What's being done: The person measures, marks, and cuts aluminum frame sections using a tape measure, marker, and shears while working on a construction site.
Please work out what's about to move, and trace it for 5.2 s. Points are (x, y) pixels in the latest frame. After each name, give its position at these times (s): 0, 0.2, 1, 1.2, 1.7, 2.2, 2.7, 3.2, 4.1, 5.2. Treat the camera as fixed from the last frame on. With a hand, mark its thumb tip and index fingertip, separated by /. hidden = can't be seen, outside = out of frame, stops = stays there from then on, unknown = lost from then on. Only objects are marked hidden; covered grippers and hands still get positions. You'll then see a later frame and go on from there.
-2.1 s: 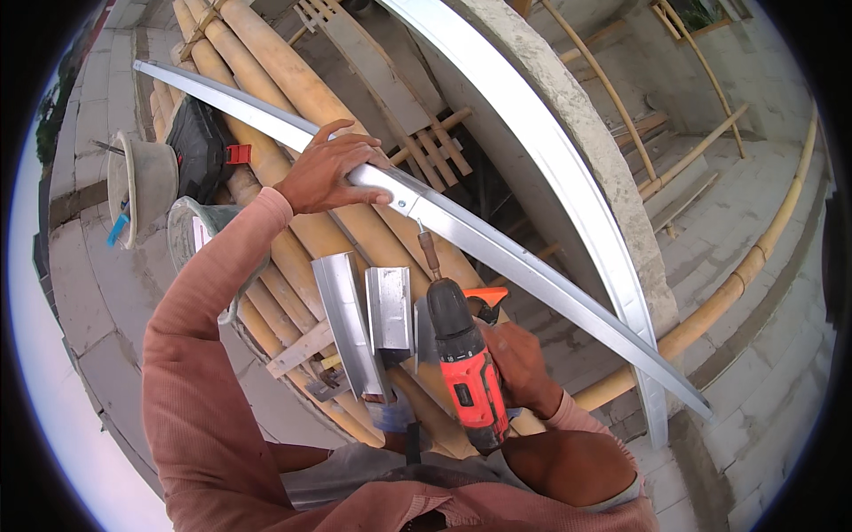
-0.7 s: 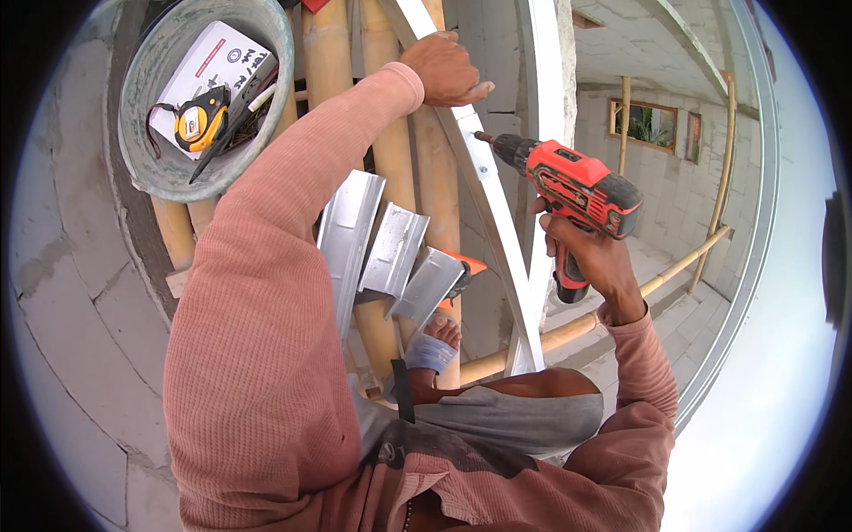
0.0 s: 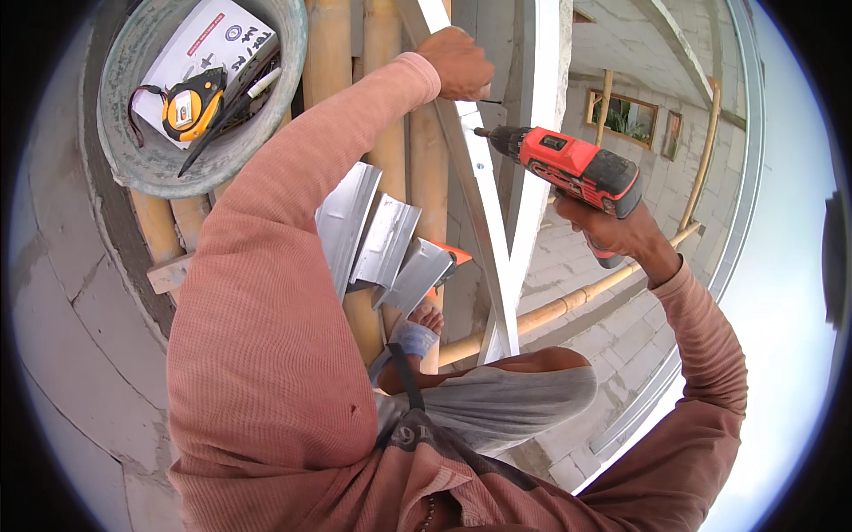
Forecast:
red and black cordless drill: (572, 170) (573, 173) (566, 170) (564, 171) (563, 172) (564, 179) (561, 179) (553, 157) (576, 272) (543, 295)
long spliced metal channel: (463, 126) (466, 130) (469, 132) (469, 132) (471, 135) (472, 134) (469, 133) (468, 126) (457, 112) (456, 98)
small silver screw: (473, 130) (474, 132) (473, 133) (474, 133) hidden hidden hidden hidden (461, 116) hidden
left hand: (483, 82)/(449, 80) (479, 83)/(451, 81) (472, 86)/(455, 83) (470, 86)/(454, 81) (478, 90)/(466, 84) (479, 91)/(468, 84) (481, 91)/(465, 81) (481, 87)/(466, 75) (458, 46)/(402, 22) (428, 26)/(414, 28)
right hand: (559, 210)/(552, 184) (561, 214)/(557, 190) (561, 209)/(559, 177) (561, 218)/(549, 178) (565, 201)/(550, 165) (564, 202)/(548, 162) (563, 208)/(551, 166) (572, 185)/(550, 137) (561, 278)/(556, 254) (532, 294)/(533, 276)

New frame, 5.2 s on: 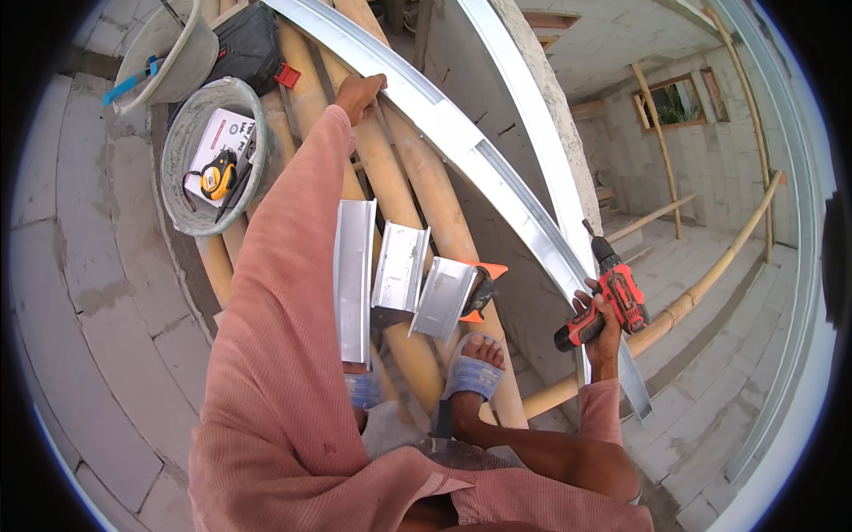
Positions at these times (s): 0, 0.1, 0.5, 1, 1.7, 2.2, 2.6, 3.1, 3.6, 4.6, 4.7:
red and black cordless drill: (615, 295) (612, 290) (607, 286) (604, 279) (601, 279) (591, 277) (592, 274) (596, 282) (595, 280) (564, 292) (564, 292)
white cardboard screw box: (222, 150) (222, 150) (222, 150) (233, 147) (246, 140) (253, 141) (246, 144) (236, 148) (221, 149) (209, 167) (209, 167)
left hand: (384, 80)/(379, 86) (383, 78)/(367, 86) (407, 104)/(392, 122) (203, 133)/(199, 148) (220, 146)/(220, 144) (238, 155)/(236, 158) (235, 155)/(236, 155) (229, 146)/(233, 145) (183, 127)/(193, 120) (430, 168)/(430, 172) (432, 173)/(432, 177)
right hand: (599, 297)/(599, 278) (596, 293)/(595, 276) (588, 288)/(583, 269) (586, 283)/(581, 264) (581, 285)/(578, 265) (572, 288)/(571, 265) (577, 288)/(577, 263) (575, 294)/(580, 266) (580, 290)/(579, 267) (529, 321)/(515, 279) (529, 321)/(515, 280)

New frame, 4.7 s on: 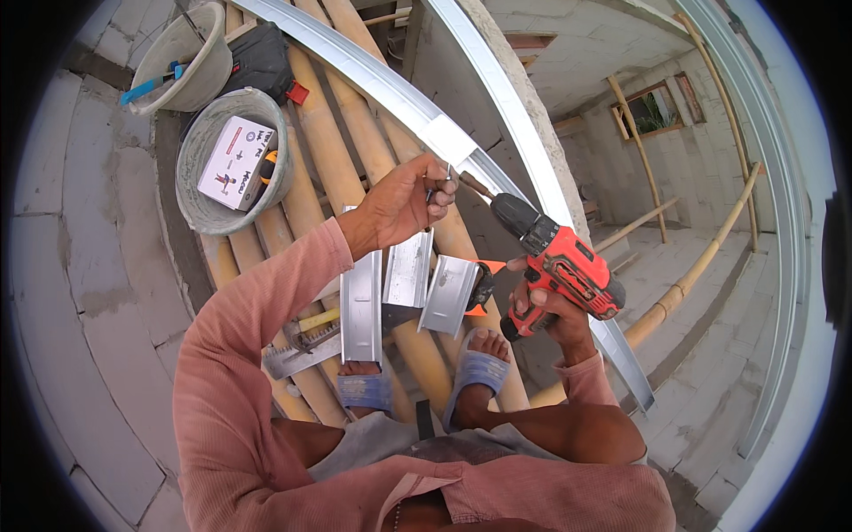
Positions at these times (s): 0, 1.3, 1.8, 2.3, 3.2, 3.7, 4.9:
red and black cordless drill: (563, 267) (563, 277) (526, 297) (582, 285) (597, 293) (591, 286) (611, 289)
long spliced metal channel: (449, 138) (449, 138) (449, 138) (449, 138) (449, 138) (449, 138) (427, 151)
small silver screw: (451, 172) (471, 176) (469, 179) (507, 151) (536, 182) (522, 175) (561, 189)
left hand: (444, 172)/(445, 175) (463, 169)/(472, 175) (461, 176)/(467, 181) (461, 141)/(484, 157) (234, 144)/(228, 134) (316, 140)/(329, 130) (444, 150)/(431, 133)
right hand: (536, 294)/(519, 263) (531, 298)/(521, 271) (525, 292)/(531, 253) (544, 295)/(546, 259) (562, 304)/(568, 274) (557, 297)/(561, 266) (581, 296)/(586, 272)

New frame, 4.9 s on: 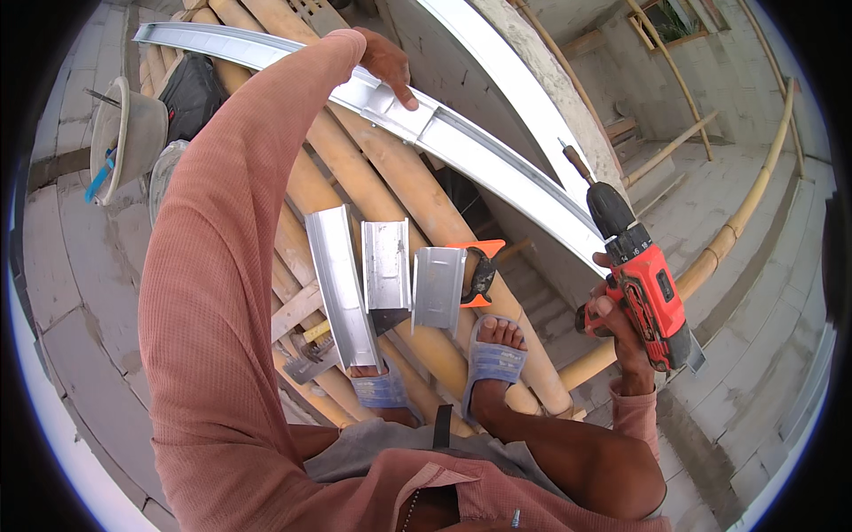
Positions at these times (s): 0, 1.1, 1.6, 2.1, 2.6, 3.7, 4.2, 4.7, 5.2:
red and black cordless drill: (639, 286) (587, 173) (530, 109) (500, 101) (501, 105) (469, 135) (471, 146) (466, 146) (462, 137)
long spliced metal channel: (399, 113) (407, 126) (405, 124) (404, 125) (370, 129) (384, 128) stops
small silver screw: (562, 142) (431, 135) (404, 135) (393, 140) (395, 141) (382, 145) stops
left hand: (411, 111)/(397, 92) (402, 130)/(401, 96) (407, 128)/(405, 95) (405, 131)/(405, 97) (391, 121)/(370, 105) (369, 111)/(379, 97) (364, 106)/(379, 96) (366, 111)/(376, 98) (374, 108)/(381, 100)
right hand: (596, 299)/(608, 256) (572, 211)/(552, 172) (525, 158)/(509, 138) (507, 153)/(501, 145) (506, 164)/(504, 150) (483, 182)/(457, 145) (488, 180)/(453, 138) (481, 185)/(443, 134) (477, 183)/(442, 131)

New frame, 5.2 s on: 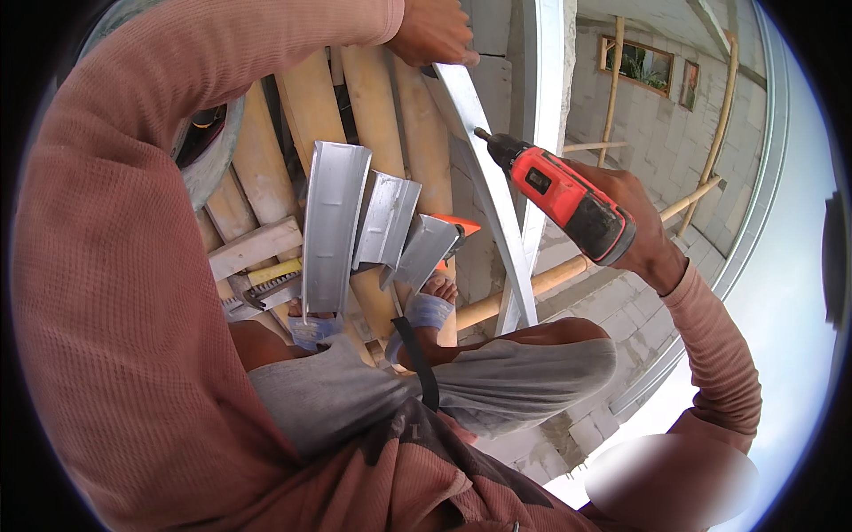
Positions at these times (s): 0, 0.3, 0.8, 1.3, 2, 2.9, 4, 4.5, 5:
red and black cordless drill: (563, 197) (565, 194) (565, 195) (570, 184) (573, 181) (590, 169) (591, 175) (596, 180) (594, 181)
long spliced metal channel: (458, 97) (456, 97) (458, 104) (464, 103) (464, 107) (464, 108) (464, 110) (474, 111) (472, 113)
left hand: (432, 58)/(442, 54) (432, 55)/(444, 54) (419, 95)/(456, 67) (433, 91)/(456, 65) (435, 93)/(455, 63) (439, 89)/(460, 59) (440, 97)/(468, 76) (450, 112)/(479, 86) (449, 114)/(476, 88)
right hand: (558, 235)/(546, 175) (559, 231)/(548, 173) (567, 227)/(551, 173) (574, 217)/(559, 170) (569, 214)/(560, 165) (569, 200)/(575, 200) (563, 207)/(565, 193) (568, 211)/(573, 205) (564, 211)/(568, 205)

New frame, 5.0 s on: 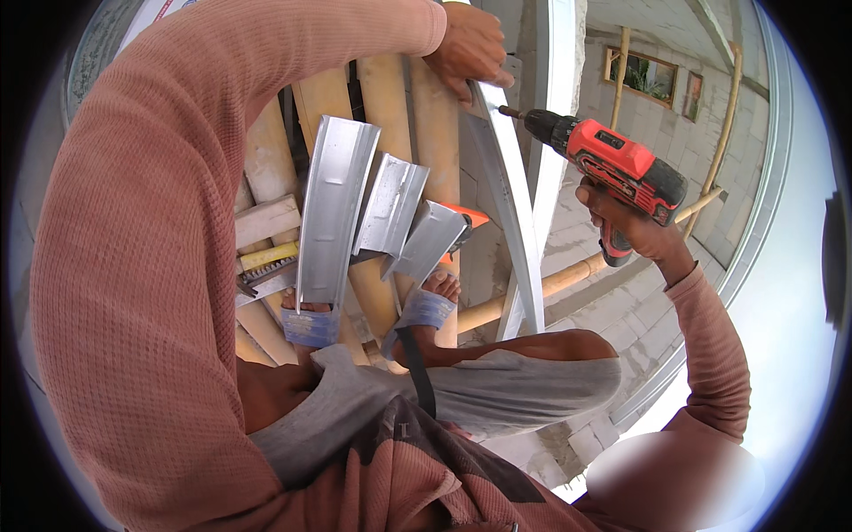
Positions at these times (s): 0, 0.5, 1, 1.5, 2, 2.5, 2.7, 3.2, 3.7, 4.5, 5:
red and black cordless drill: (612, 166) (608, 161) (597, 160) (622, 205) (576, 196) (590, 212) (589, 235) (561, 246) (554, 252) (560, 255) (611, 168)
long spliced metal channel: (487, 96) (487, 94) (485, 97) (484, 82) (505, 97) (505, 97) (505, 97) (505, 97) (505, 97) (505, 97) (476, 71)
small silver screw: hidden hidden hidden hidden hidden (572, 380) (510, 127) (461, 141) (447, 153) (472, 137) (504, 86)
left hand: (463, 98)/(490, 74) (464, 97)/(491, 74) (461, 94)/(491, 72) (456, 84)/(505, 55) (552, 477)/(580, 472) (569, 383)/(588, 356) (501, 127)/(512, 118) (452, 141)/(457, 137) (450, 147)/(451, 136) (482, 109)/(473, 119) (528, 27)/(479, 9)
right hand: (582, 195)/(585, 191) (583, 192)/(579, 173) (580, 194)/(576, 165) (602, 206)/(601, 174) (569, 195)/(562, 170) (574, 215)/(569, 189) (568, 244)/(560, 214) (534, 264)/(524, 239) (526, 271)/(520, 243) (520, 279)/(514, 247) (584, 188)/(578, 161)

